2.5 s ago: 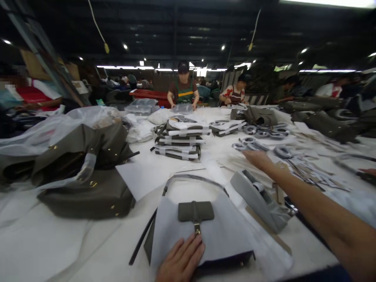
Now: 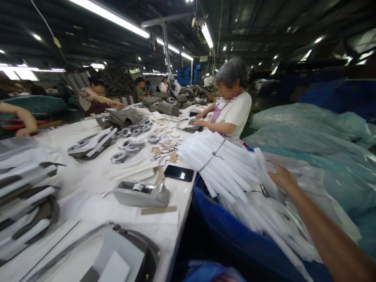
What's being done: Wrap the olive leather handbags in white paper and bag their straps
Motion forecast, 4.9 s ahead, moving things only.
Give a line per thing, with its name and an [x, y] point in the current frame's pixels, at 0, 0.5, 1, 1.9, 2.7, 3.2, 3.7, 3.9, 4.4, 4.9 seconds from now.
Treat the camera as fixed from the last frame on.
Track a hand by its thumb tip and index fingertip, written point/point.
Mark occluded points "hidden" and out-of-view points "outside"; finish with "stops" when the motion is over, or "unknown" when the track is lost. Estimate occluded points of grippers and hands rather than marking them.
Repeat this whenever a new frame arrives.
olive leather handbag: [115, 259] [115, 259] outside outside outside outside outside outside outside outside
flat white foam pad: [114, 270] outside outside outside outside outside outside outside outside outside
white foam roll: [271, 171] [266, 173] outside outside outside outside outside outside outside outside
brown and white cardboard strip: [159, 210] [159, 210] [159, 210] [159, 210] [159, 210] [159, 210] [159, 210] [159, 210] [158, 212] [170, 178]
right hand: [264, 162]/[267, 163] [255, 175]/[251, 160] outside [137, 271]/outside [148, 271]/[152, 237] [140, 277]/[144, 238] [123, 281]/[130, 245] [119, 280]/[122, 248] [160, 212]/[160, 216] [161, 187]/[161, 185]

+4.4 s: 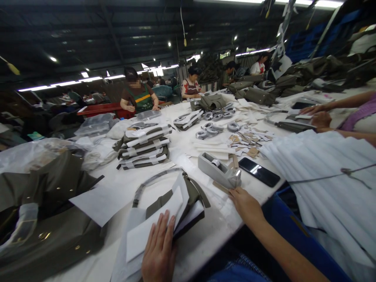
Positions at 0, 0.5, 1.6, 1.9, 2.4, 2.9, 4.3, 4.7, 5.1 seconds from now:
flat white foam pad: [156, 224] [157, 224] [154, 223] [148, 223] [159, 219] [167, 226] [165, 221] stops
white foam roll: [167, 242] [168, 238] [164, 237] [161, 235] [166, 244] [169, 252] [167, 247] stops
brown and white cardboard strip: [226, 191] [252, 169] [252, 172] stops
white tissue paper strip: hidden hidden [215, 191] [203, 242] [204, 261] [196, 261] [179, 170] [189, 211] [199, 224]
left hand: [169, 235]/[172, 219] [170, 236]/[173, 220] [169, 233]/[168, 216] [166, 231]/[162, 214] [171, 235]/[176, 216] [180, 243]/[187, 229] [180, 240]/[187, 226] [176, 230]/[182, 216] [176, 233]/[186, 214]
right hand: [231, 192]/[228, 195] [245, 172]/[244, 170] [225, 191]/[225, 193] [209, 225]/[208, 224] [192, 226]/[187, 227] [192, 201]/[186, 200] [181, 189]/[181, 172] [199, 215]/[185, 208] [203, 224]/[192, 229]

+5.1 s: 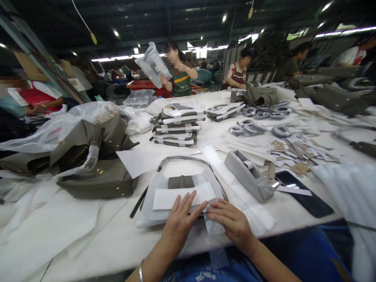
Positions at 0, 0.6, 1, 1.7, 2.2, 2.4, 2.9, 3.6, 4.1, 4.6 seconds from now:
white tissue paper strip: [213, 215] [212, 212] [213, 210] [211, 210] [212, 213] [212, 213] [211, 221] [212, 224] [211, 217] [215, 234]
left hand: [190, 212]/[205, 202] [200, 215]/[207, 205] [201, 214]/[206, 206] [194, 215]/[205, 204] [192, 214]/[205, 203] [192, 215]/[204, 203] [192, 213]/[204, 201] [205, 216]/[206, 200] [203, 214]/[207, 201] [202, 214]/[209, 204]
right hand: [220, 217]/[208, 217] [191, 189]/[188, 177] [195, 182]/[198, 183] [217, 220]/[205, 207] [226, 218]/[206, 209] [221, 217]/[204, 212] [224, 233]/[208, 225] [221, 232]/[211, 227] [216, 211]/[210, 201] [228, 230]/[215, 219]

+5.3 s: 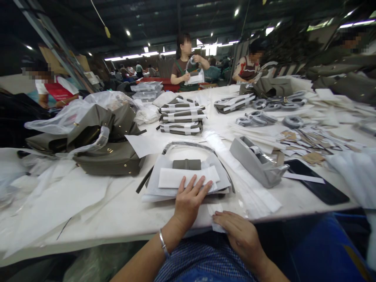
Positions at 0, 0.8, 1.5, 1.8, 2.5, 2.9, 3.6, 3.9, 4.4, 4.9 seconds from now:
white tissue paper strip: [217, 215] [211, 186] [212, 180] [210, 182] [210, 182] [210, 182] [210, 182] [211, 181] [208, 180] [208, 182]
piece of clear tape: hidden hidden hidden hidden hidden [282, 160] [291, 178] [292, 182] [209, 178] [206, 179]
left hand: [204, 193]/[211, 183] [205, 194]/[209, 188] [202, 192]/[210, 183] [197, 192]/[208, 181] [196, 193]/[207, 182] [196, 193]/[207, 182] [197, 193]/[207, 182] [197, 193]/[206, 183] [200, 191]/[206, 183] [200, 189]/[205, 181]
right hand: [227, 224]/[214, 221] [216, 183]/[207, 183] [205, 173]/[207, 173] [231, 158]/[228, 154] unknown

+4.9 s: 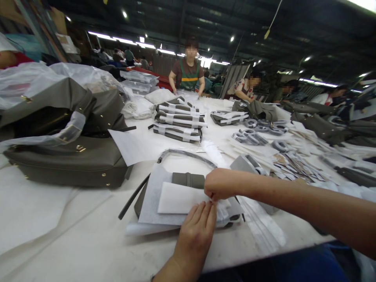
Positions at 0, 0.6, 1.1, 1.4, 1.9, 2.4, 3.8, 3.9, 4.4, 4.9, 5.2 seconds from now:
olive leather handbag: [187, 194] [187, 194] [187, 194] [187, 194] [187, 194] [189, 192] [190, 183] [191, 179] [194, 181] [193, 179] [192, 173]
flat white foam pad: [192, 201] [192, 201] [192, 201] [192, 201] [192, 201] [196, 198] [193, 180] [192, 177] [194, 177] [191, 174] [187, 167]
white foam roll: [176, 227] [176, 227] [176, 227] [176, 227] [176, 227] [184, 223] [188, 199] [188, 196] [191, 195] [190, 192] [185, 182]
white tissue paper strip: [220, 208] [220, 208] [220, 207] [219, 207] [222, 211] [215, 207] [219, 177] [218, 174] [218, 177] [213, 171] [211, 162]
white tissue paper strip: hidden hidden hidden hidden hidden hidden hidden hidden [237, 191] [226, 226] [204, 267]
left hand: [211, 219]/[215, 206] [213, 224]/[217, 210] [213, 223]/[217, 211] [213, 223]/[218, 211] [209, 221]/[218, 211] [181, 219]/[197, 205] [160, 211]/[169, 198] [160, 210]/[166, 195] [160, 210]/[167, 196] [156, 209]/[162, 193] [155, 204]/[158, 188]
right hand: [216, 201]/[215, 200] [211, 199]/[209, 190] [205, 175]/[205, 171] [208, 197]/[199, 169] [210, 181]/[203, 173] [220, 220]/[211, 202] [242, 207]/[236, 196] [249, 205]/[245, 195] [250, 203]/[251, 207] [219, 223]/[214, 209] [182, 234]/[186, 201]

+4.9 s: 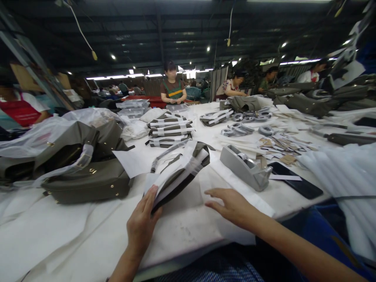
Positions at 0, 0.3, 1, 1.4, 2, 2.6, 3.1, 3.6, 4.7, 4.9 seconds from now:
olive leather handbag: [179, 174] [176, 169] [192, 187] [189, 192] stops
flat white foam pad: [175, 170] [170, 165] [198, 187] [198, 192] stops
white foam roll: [181, 186] [174, 178] [197, 201] hidden hidden hidden hidden hidden hidden hidden
white tissue paper strip: [193, 164] [188, 156] [220, 181] hidden hidden [222, 189] stops
white tissue paper strip: [216, 208] [206, 247] [191, 242] [170, 180] [167, 174] [176, 203] [180, 218] [182, 218] [180, 212] [180, 212]
left hand: [155, 204]/[154, 188] [153, 200]/[151, 184] [178, 215]/[187, 205] [181, 224]/[191, 213] [182, 222]/[191, 213] [183, 223]/[189, 214] [173, 223]/[176, 209] [175, 225]/[183, 211] [178, 226]/[183, 212] [175, 226]/[182, 212]
right hand: [206, 204]/[204, 195] [181, 222]/[181, 196] [193, 196]/[188, 196] [165, 174]/[171, 177] [163, 167]/[164, 169] [181, 210]/[173, 214] [189, 222]/[178, 228] [184, 186]/[180, 182] [190, 217]/[177, 198] [192, 218]/[176, 213]

